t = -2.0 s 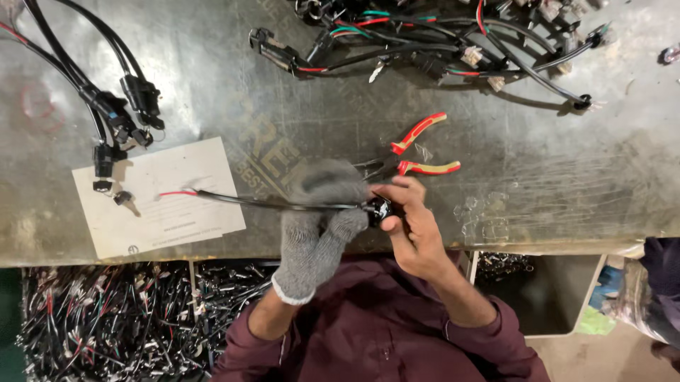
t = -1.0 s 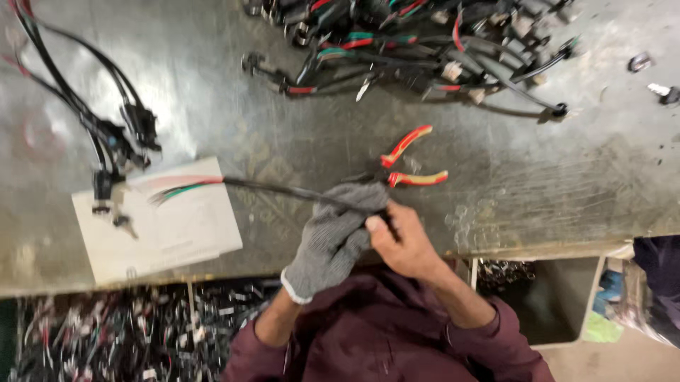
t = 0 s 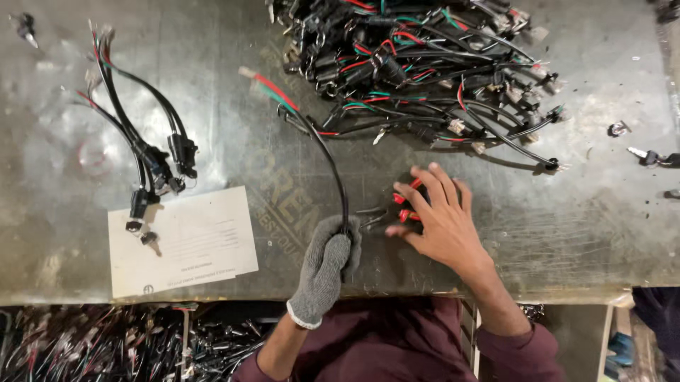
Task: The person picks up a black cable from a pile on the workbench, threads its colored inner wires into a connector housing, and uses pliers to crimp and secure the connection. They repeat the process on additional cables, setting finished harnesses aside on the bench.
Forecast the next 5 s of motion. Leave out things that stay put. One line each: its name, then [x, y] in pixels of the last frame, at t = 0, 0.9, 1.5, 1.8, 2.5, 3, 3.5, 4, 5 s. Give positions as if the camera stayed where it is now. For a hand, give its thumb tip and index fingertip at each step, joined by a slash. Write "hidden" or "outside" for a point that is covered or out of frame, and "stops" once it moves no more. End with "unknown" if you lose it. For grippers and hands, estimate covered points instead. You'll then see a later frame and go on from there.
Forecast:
red and yellow pliers: [406, 206] [421, 250] [419, 257] [419, 264] [425, 265] [417, 219] [485, 196] [491, 187] [491, 187]
black ignition switch cable: [331, 164] [436, 187] [456, 194] [470, 193] [468, 200] [326, 173] [181, 93] stops
black ignition switch cable: [374, 124] [374, 124] [374, 124] [374, 124] [374, 124] [374, 124] [403, 103] [338, 322] [492, 269]
left hand: [345, 239]/[354, 223] [386, 274]/[387, 234] [400, 274]/[384, 232] [382, 271]/[383, 234] [414, 300]/[419, 248] [324, 225]/[297, 183] [354, 139]/[348, 128] [395, 265]/[402, 258] [451, 289]/[451, 273]
right hand: [389, 232]/[403, 186] [409, 248]/[405, 236] [407, 264]/[418, 242] [410, 271]/[419, 253] [394, 266]/[411, 249] [395, 236]/[425, 203] [450, 201]/[493, 176] [390, 304]/[375, 299] [672, 229]/[612, 257]

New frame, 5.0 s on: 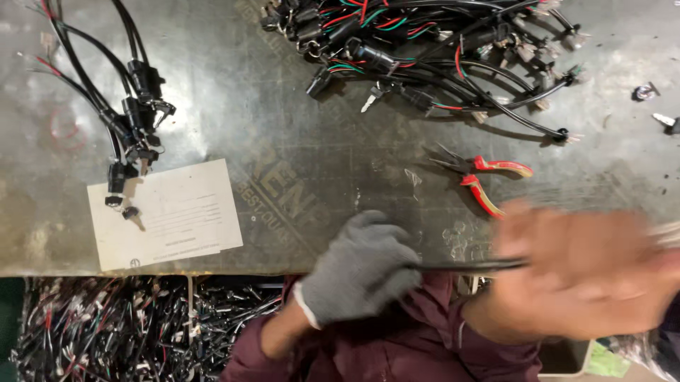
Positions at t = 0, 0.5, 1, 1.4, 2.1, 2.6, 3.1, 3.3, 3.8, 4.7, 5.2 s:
red and yellow pliers: [478, 173] [478, 173] [478, 173] [478, 173] [478, 173] [478, 173] [478, 173] [478, 173] [458, 225] [383, 235] [396, 244]
black ignition switch cable: [457, 265] [295, 209] [289, 251] [296, 223] [297, 189] [290, 193] [308, 142] [285, 114] [414, 135] [466, 167] [475, 182]
left hand: [408, 287]/[409, 270] [360, 212]/[357, 196] [363, 243]/[365, 224] [368, 226]/[342, 185] [358, 230]/[359, 209] [364, 246]/[374, 215] [367, 224]/[378, 199] [329, 190]/[344, 185] [350, 221]/[366, 223] [366, 262]/[354, 209] [356, 244]/[353, 206]
right hand: [653, 245]/[577, 273] [373, 238]/[385, 212] [386, 237]/[375, 209] [393, 227]/[383, 202] [378, 223]/[370, 214] [365, 244]/[352, 241] [383, 214]/[390, 209] [372, 237]/[400, 190] [412, 229]/[422, 212] [374, 235]/[377, 220] [386, 254]/[401, 229]

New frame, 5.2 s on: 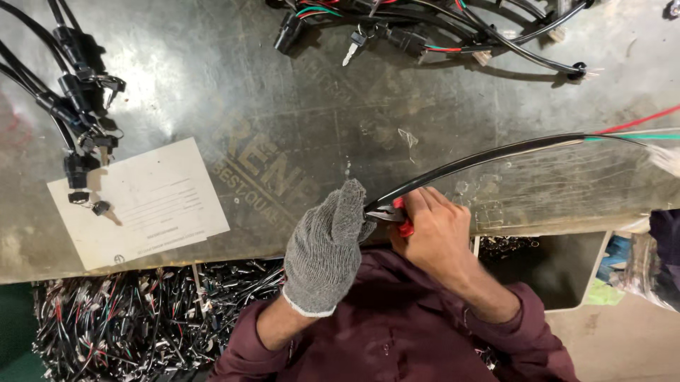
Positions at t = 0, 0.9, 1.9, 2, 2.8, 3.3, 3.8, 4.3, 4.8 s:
red and yellow pliers: [399, 215] [409, 146] stops
black ignition switch cable: [494, 155] [166, 161] outside outside outside hidden hidden hidden hidden
black ignition switch cable: [508, 42] [508, 42] [317, 224] [311, 313] [415, 249] [295, 156] [281, 206] [261, 224] [280, 198]
left hand: [358, 223]/[351, 185] [186, 151]/[143, 119] [360, 212]/[367, 214] [370, 226]/[381, 214] [422, 277]/[408, 235] [338, 200]/[349, 196] [347, 214]/[333, 185] [361, 223]/[350, 193] [361, 204]/[332, 160]
right hand: [390, 227]/[404, 201] [403, 133]/[422, 90] [346, 261]/[330, 255] [349, 285]/[333, 278] [622, 243]/[527, 294] [376, 195]/[369, 155] [385, 216]/[382, 183] [376, 220]/[366, 188] [380, 204]/[378, 186]

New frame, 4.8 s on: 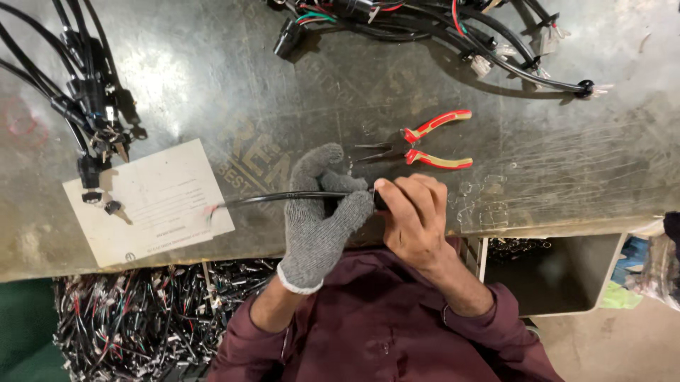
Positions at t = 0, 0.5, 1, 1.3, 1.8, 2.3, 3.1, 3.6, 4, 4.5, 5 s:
red and yellow pliers: [418, 146] [418, 146] [418, 146] [418, 146] [418, 146] [418, 146] [407, 205] [398, 201] [396, 212] [399, 215] [409, 190]
black ignition switch cable: [287, 195] [293, 244] [288, 180] [302, 169] [280, 196] [276, 151] [390, 114] [388, 119] [428, 129] [475, 141] [453, 130]
left hand: [366, 200]/[337, 157] [364, 209]/[355, 167] [370, 206]/[346, 150] [369, 212]/[368, 178] [371, 227]/[378, 198] [369, 209]/[372, 179] [354, 239]/[359, 206] [368, 252]/[350, 193] [374, 234]/[350, 186] [360, 222]/[354, 178] [378, 268]/[390, 204]
right hand: [386, 201]/[383, 183] [383, 211]/[384, 183] [381, 213]/[382, 184] [382, 200]/[379, 183] [373, 220]/[373, 222] [380, 198]/[384, 181] [386, 200]/[396, 182] [384, 204]/[390, 184] [382, 209]/[391, 191] [383, 222]/[402, 201] [362, 218]/[390, 203]

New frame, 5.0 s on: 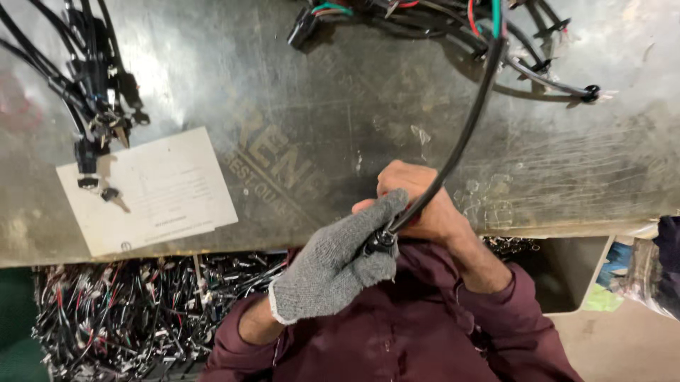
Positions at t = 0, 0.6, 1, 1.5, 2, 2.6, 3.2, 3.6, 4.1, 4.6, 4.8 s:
red and yellow pliers: [413, 186] [429, 152] stops
black ignition switch cable: [470, 125] outside outside outside outside hidden hidden hidden hidden hidden hidden
black ignition switch cable: [514, 64] [508, 14] [403, 183] [318, 257] [290, 196] [439, 198] [298, 171] [275, 155] [360, 93] [286, 202] [330, 102]
left hand: [383, 262]/[397, 198] [197, 128]/[88, 85] [398, 201]/[391, 156] [373, 211]/[376, 196] [332, 228]/[337, 216] [382, 210]/[386, 196] [359, 204]/[357, 176] [380, 214]/[367, 185] [394, 217]/[389, 172] [385, 249]/[388, 230] [373, 202]/[382, 185]
right hand: [364, 213]/[392, 200] [464, 62]/[495, 38] [482, 164]/[469, 169] [353, 254]/[342, 254] [368, 236]/[385, 198] [609, 123]/[542, 157] [384, 211]/[383, 178] [397, 214]/[384, 182] [388, 207]/[380, 204] [388, 247]/[371, 247] [382, 209]/[375, 185]

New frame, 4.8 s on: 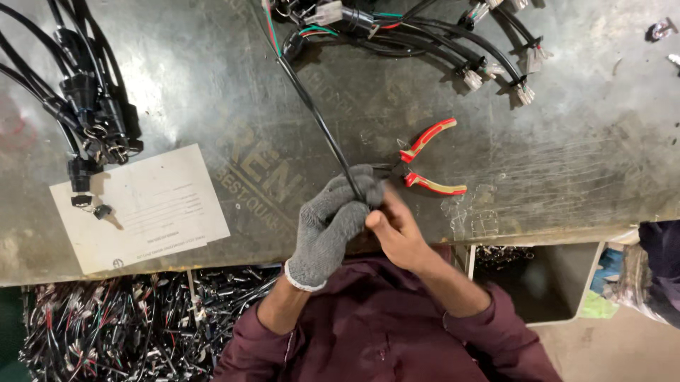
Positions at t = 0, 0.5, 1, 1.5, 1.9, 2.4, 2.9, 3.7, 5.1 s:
red and yellow pliers: [414, 166] [417, 170] [385, 209] [379, 213] [390, 221] [388, 221] [395, 229] [395, 166] [405, 156]
black ignition switch cable: [319, 119] [333, 113] [431, 160] [367, 123] [403, 128] [417, 126] [446, 169] [254, 131] [7, 42]
left hand: [362, 214]/[370, 198] [331, 201]/[339, 187] [351, 253]/[348, 209] [361, 242]/[335, 191] [360, 239]/[342, 196] [365, 235]/[350, 184] [365, 256]/[366, 205] [241, 207]/[215, 154] [319, 227]/[321, 211]
right hand: [373, 221]/[366, 197] [406, 184]/[428, 150] [368, 207]/[378, 192] [377, 217]/[378, 197] [382, 225]/[395, 208] [367, 227]/[388, 209] [351, 221]/[375, 207] [370, 191]/[392, 147] [346, 248]/[347, 235]

